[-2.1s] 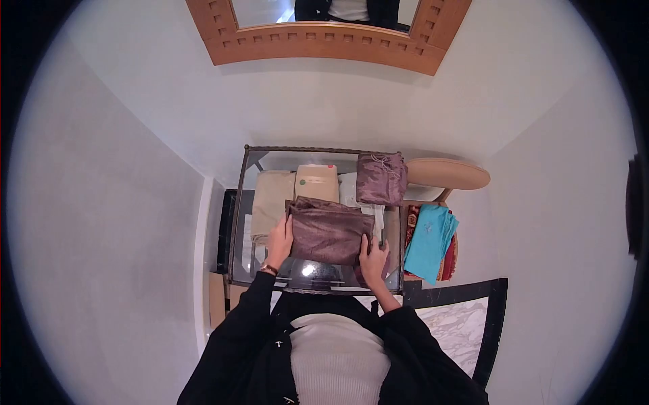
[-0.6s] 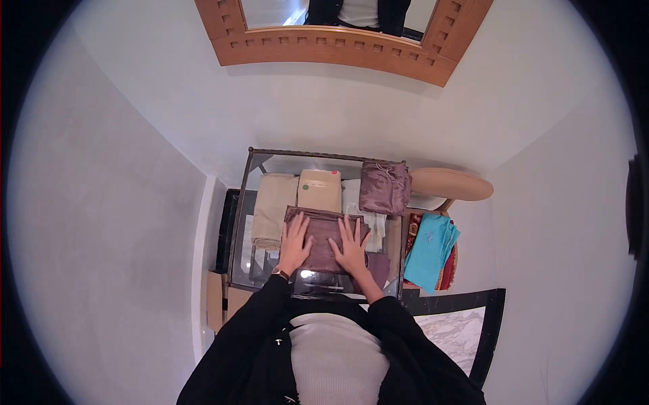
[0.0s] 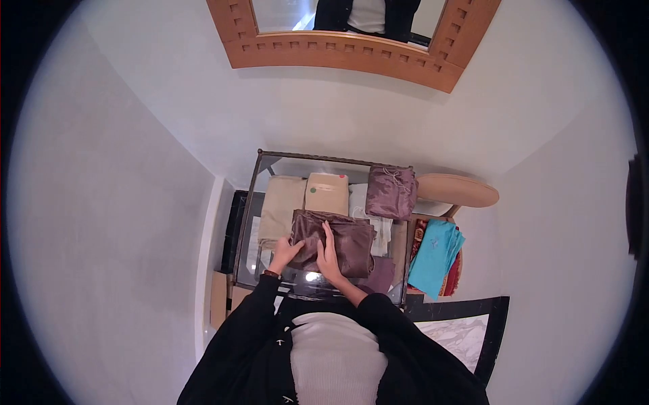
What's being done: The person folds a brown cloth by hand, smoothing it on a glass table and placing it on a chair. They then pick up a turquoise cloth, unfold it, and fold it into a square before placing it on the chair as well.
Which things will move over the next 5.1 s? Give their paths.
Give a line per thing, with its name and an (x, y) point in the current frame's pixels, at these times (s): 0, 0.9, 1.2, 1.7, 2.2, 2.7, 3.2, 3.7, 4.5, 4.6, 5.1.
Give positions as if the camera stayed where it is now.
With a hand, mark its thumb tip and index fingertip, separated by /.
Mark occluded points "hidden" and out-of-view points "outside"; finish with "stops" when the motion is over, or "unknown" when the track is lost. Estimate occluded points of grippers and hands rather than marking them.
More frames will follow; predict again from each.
brown embroidered satin cloth: (336, 244) (359, 246) (350, 248) (377, 205) (391, 187) (392, 188) (397, 188) stops
turquoise embroidered cloth: (437, 258) (437, 258) (437, 258) (437, 258) (437, 258) (437, 258) (437, 258) (437, 258) (460, 248) (472, 250) (462, 278)
left hand: (304, 242)/(297, 237) (343, 250)/(334, 239) (345, 250)/(343, 246) (344, 236)/(346, 222) (317, 260)/(318, 251) (311, 259)/(313, 253) (322, 285)/(322, 253) (325, 300)/(317, 261) (319, 304)/(309, 263) (318, 306)/(313, 261) (318, 277)/(319, 264)
right hand: (320, 241)/(326, 223) (371, 246)/(383, 245) (360, 249)/(364, 249) (391, 206)/(388, 202) (403, 187)/(422, 181) (389, 181)/(404, 168) (429, 266)/(433, 268) (419, 281)/(412, 285) (467, 258)/(466, 259) (476, 258)/(478, 256) (459, 310)/(466, 296)

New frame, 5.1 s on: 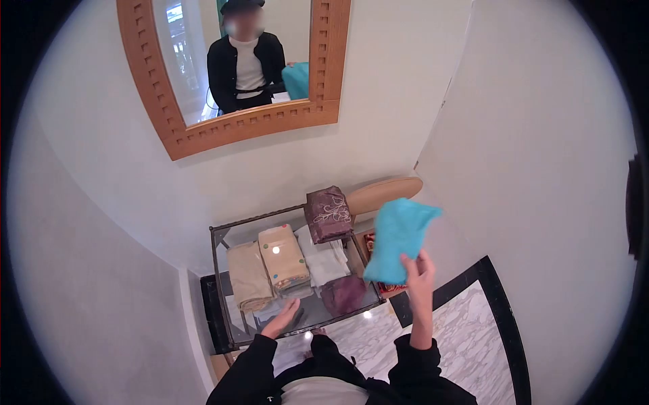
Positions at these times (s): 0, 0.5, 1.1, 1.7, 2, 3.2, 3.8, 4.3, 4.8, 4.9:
turquoise embroidered cloth: (400, 240) (294, 309) (297, 305) (318, 344) (291, 337) (260, 330) (284, 342) (274, 331) (273, 339) (268, 343)
left hand: (297, 304)/(294, 297) (243, 321)/(248, 311) (303, 359)/(290, 324) (302, 348)/(305, 323) (286, 348)/(286, 328) (261, 341)/(256, 330) (231, 312)/(229, 301) (187, 319)/(194, 298) (175, 323)/(178, 313) (169, 325)/(175, 317)
right hand: (403, 256)/(404, 246) (354, 323)/(350, 311) (342, 308)/(327, 304) (321, 326)/(309, 314) (305, 333)/(299, 313) (291, 342)/(285, 324) (302, 316)/(302, 308) (339, 307)/(331, 293) (363, 306)/(348, 295) (363, 307)/(352, 297)

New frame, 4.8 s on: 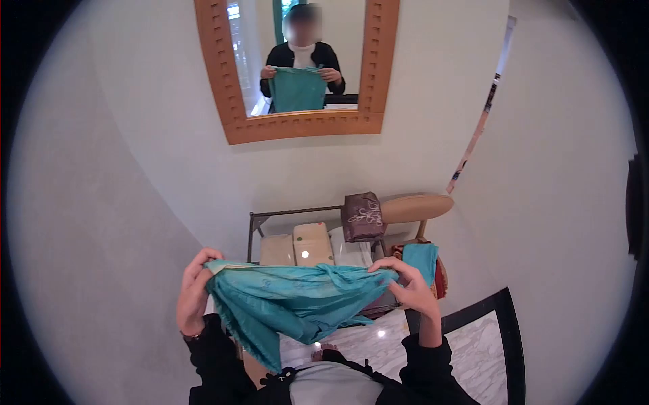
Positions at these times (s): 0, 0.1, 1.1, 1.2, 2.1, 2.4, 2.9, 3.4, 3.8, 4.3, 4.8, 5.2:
turquoise embroidered cloth: (297, 302) (293, 302) (430, 348) (436, 346) (428, 329) (429, 330) (430, 337) (363, 316) (360, 286) (352, 311) (347, 333) (337, 329)
left hand: (216, 268)/(221, 260) (212, 265)/(219, 261) (281, 306)/(289, 299) (272, 300)/(280, 293) (175, 270)/(174, 260) (154, 265)/(152, 257) (108, 273)/(107, 272) (110, 245)/(104, 244) (122, 245)/(126, 236) (288, 351)/(336, 331) (329, 328)/(348, 312) (351, 319)/(347, 304)
right hand: (382, 283)/(371, 269) (382, 282)/(374, 271) (564, 335)/(578, 336) (581, 328)/(592, 329) (586, 289)/(592, 283) (588, 289)/(592, 284) (577, 287)/(580, 283) (543, 260)/(543, 255) (526, 240)/(526, 236) (382, 300)/(373, 287) (365, 311)/(350, 294) (365, 305)/(350, 288)

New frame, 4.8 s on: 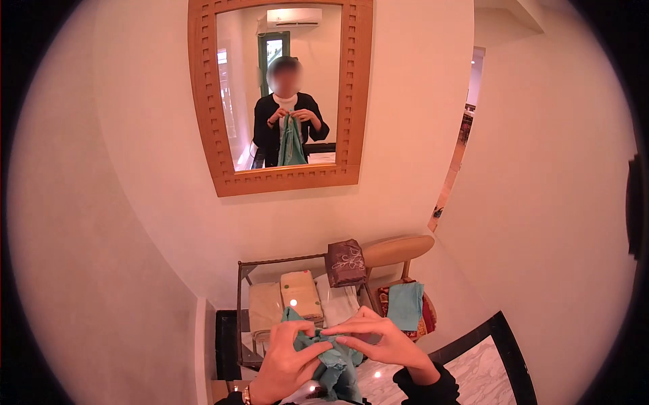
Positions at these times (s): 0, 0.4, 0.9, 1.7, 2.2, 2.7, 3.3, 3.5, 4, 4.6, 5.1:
turquoise embroidered cloth: (329, 359) (320, 358) (309, 357) (382, 336) (376, 343) (352, 348) (337, 315) (328, 302) (308, 306) (358, 338) (342, 347)
left hand: (313, 357)/(328, 341) (332, 349)/(328, 336) (316, 349)/(309, 336) (285, 399)/(266, 392) (257, 362)/(247, 354) (184, 333)/(172, 330) (169, 268)/(167, 260) (162, 242)/(162, 228) (137, 256)/(158, 256) outside outside
right hand: (344, 341)/(330, 327) (344, 336)/(330, 323) (326, 349)/(313, 327) (487, 255)/(490, 242) (541, 271)/(544, 261) (537, 284)/(542, 275) (488, 229)/(486, 222) (468, 208)/(464, 200) (456, 192)/(451, 184) (433, 178)/(427, 169) (412, 191)/(406, 182)

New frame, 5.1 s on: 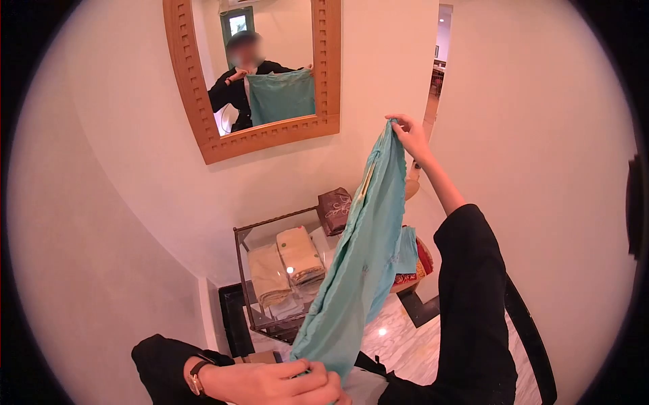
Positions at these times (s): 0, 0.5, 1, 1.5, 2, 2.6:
turquoise embroidered cloth: (360, 258) (379, 259) (426, 306) (441, 335) (463, 335) (440, 297)
left hand: (322, 393)/(330, 400) (329, 344)/(362, 339) (424, 283)/(429, 269) (436, 289)/(427, 287) (464, 314)/(454, 306) (379, 334)/(368, 334)
right hand: (394, 124)/(387, 117) (411, 129)/(404, 121) (423, 222)/(416, 212) (459, 278)/(442, 269) (470, 289)/(462, 277) (480, 219)/(478, 210)

